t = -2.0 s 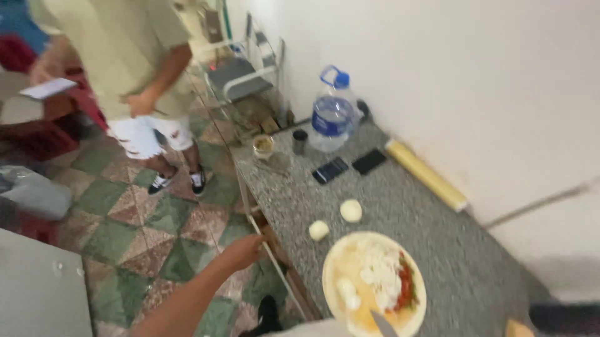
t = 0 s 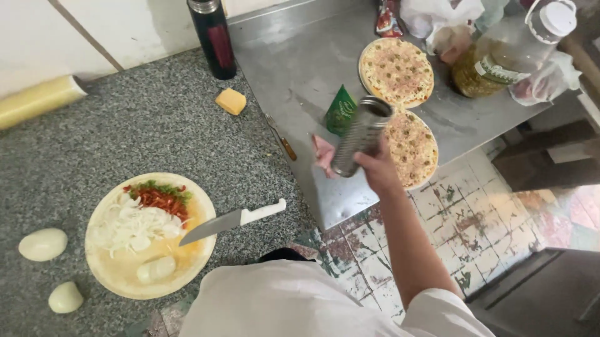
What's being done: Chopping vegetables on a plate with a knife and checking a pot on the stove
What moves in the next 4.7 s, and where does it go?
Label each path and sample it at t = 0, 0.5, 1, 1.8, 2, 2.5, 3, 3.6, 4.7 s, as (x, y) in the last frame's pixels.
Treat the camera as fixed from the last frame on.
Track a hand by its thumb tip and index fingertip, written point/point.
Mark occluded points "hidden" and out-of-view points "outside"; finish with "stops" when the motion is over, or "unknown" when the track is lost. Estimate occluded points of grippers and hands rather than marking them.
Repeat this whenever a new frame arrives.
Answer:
white-handled kitchen knife: (234, 220) (234, 220) (234, 220) (236, 215) (235, 213) (205, 236) (209, 240) (199, 239) (206, 237)
cylindrical metal grater: (360, 137) (302, 94) stops
right hand: (349, 156)/(365, 123) (294, 108)/(311, 86) (296, 179)/(294, 162) (259, 216)/(242, 206) (256, 226)/(241, 208) (210, 263)/(190, 240) (214, 266)/(193, 245) (197, 267)/(174, 247) (209, 266)/(189, 244)

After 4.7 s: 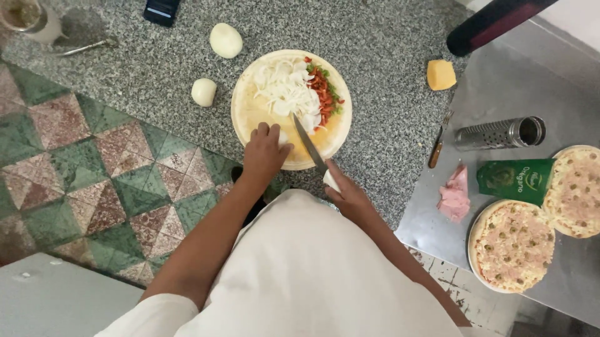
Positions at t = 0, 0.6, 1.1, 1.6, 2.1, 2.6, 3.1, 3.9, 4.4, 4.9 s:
white-handled kitchen knife: (317, 157) (313, 166) (310, 163) (311, 159) (307, 159) (301, 155) (302, 156) (305, 164) (304, 168) (298, 158)
left hand: (289, 150)/(277, 135) (285, 143)/(279, 131) (274, 151)/(275, 124) (282, 147)/(280, 131) stops
right hand: (326, 186)/(327, 155) (321, 196)/(322, 167) (317, 191)/(317, 161) (320, 186)/(319, 156) (319, 187)/(314, 160) (308, 182)/(304, 153) (311, 184)/(308, 155) (319, 193)/(314, 162) (317, 194)/(311, 164) (309, 184)/(302, 155)

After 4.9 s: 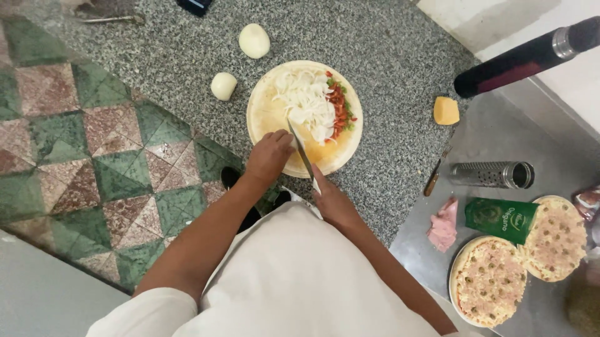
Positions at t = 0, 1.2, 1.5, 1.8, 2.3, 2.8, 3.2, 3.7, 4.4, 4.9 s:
white-handled kitchen knife: (308, 166) (309, 170) (309, 170) (313, 181) (312, 170) (315, 179) (310, 168) (313, 172) (308, 168) (313, 175)
right hand: (315, 193)/(312, 163) (315, 198)/(313, 166) (315, 196)/(314, 166) (320, 206)/(317, 174) (320, 197)/(316, 165) (321, 205)/(318, 174) (317, 196)/(314, 164) (321, 201)/(320, 171) (317, 197)/(313, 165) (321, 203)/(319, 171)

